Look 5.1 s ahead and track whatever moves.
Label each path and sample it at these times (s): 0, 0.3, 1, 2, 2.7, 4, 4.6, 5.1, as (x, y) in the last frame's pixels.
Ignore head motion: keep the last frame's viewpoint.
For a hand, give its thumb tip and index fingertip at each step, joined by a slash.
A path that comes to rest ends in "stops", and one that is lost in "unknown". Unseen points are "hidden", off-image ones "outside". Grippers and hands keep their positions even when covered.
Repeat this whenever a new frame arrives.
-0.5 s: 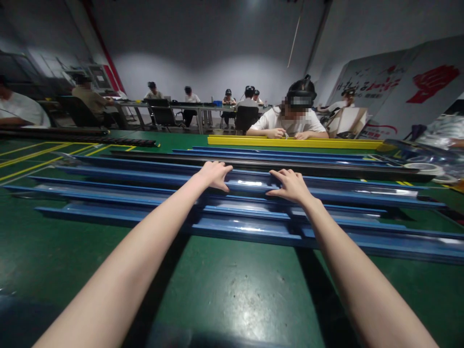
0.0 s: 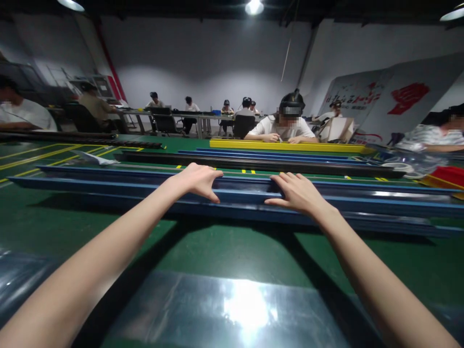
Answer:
long blue channel rail: (243, 191) (235, 212) (227, 228) (212, 232) (197, 231) (158, 231) (135, 230) (121, 233)
left hand: (218, 203)/(221, 179) (210, 225)/(215, 196) (203, 240)/(210, 206) (252, 222)/(252, 216) (259, 222)/(254, 222) (247, 220)/(241, 223) (222, 217)/(218, 220) (251, 223)/(245, 224)
right hand: (265, 202)/(271, 180) (259, 225)/(266, 202) (249, 242)/(259, 220) (256, 244)/(261, 215) (283, 242)/(286, 219) (265, 244)/(269, 221) (282, 243)/(288, 222) (257, 242)/(269, 225)

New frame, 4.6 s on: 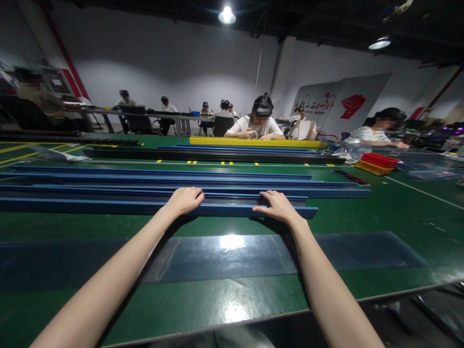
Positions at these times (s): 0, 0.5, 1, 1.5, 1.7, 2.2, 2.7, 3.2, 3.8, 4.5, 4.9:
long blue channel rail: (123, 202) (111, 202) (104, 202) (96, 201) (96, 201) (93, 202) (98, 203) stops
clear plastic film piece: (225, 256) (225, 256) (225, 256) (225, 256) (225, 256) (225, 256) (225, 256) (234, 257) (234, 257) (236, 254) (238, 235)
left hand: (203, 194)/(200, 198) (228, 196)/(224, 200) (217, 195)/(214, 199) (217, 192)/(212, 198) (232, 195)/(228, 198) (234, 197)/(230, 198) (245, 199)/(240, 203) (226, 249)/(223, 241) (225, 244)/(223, 238) (228, 234)/(227, 231) (235, 217)/(233, 217)
right hand: (253, 209)/(258, 195) (233, 209)/(243, 198) (247, 209)/(253, 194) (243, 209)/(250, 195) (243, 209)/(250, 195) (243, 209)/(250, 195) (250, 204)/(253, 195) (253, 201)/(256, 197) (253, 201)/(256, 197) (253, 201)/(256, 197) (260, 191)/(261, 195)

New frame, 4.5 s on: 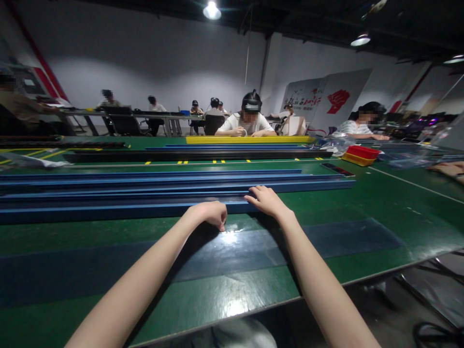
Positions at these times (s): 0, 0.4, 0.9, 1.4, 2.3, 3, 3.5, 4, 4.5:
clear plastic film piece: (228, 250) (229, 231) (229, 213) (227, 210) (224, 199) (217, 201) (212, 201) stops
left hand: (221, 231)/(221, 229) (228, 215)/(226, 214) (227, 200)/(225, 200) (232, 196)/(232, 195) (235, 215)/(242, 197) unknown
right hand: (246, 197)/(249, 193) (251, 187)/(253, 191) (239, 196)/(249, 203) (247, 192)/(250, 197) (262, 183)/(263, 187) (255, 185)/(252, 184) (242, 194)/(241, 192) (256, 192)/(255, 193) (243, 194)/(243, 194)

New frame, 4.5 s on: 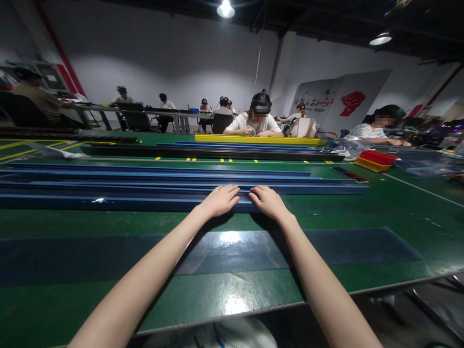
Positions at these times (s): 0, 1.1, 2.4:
left hand: (239, 199)/(240, 190) (237, 194)/(232, 196) (239, 195)/(234, 198)
right hand: (250, 194)/(250, 194) (261, 191)/(265, 197) (266, 195)/(260, 192)

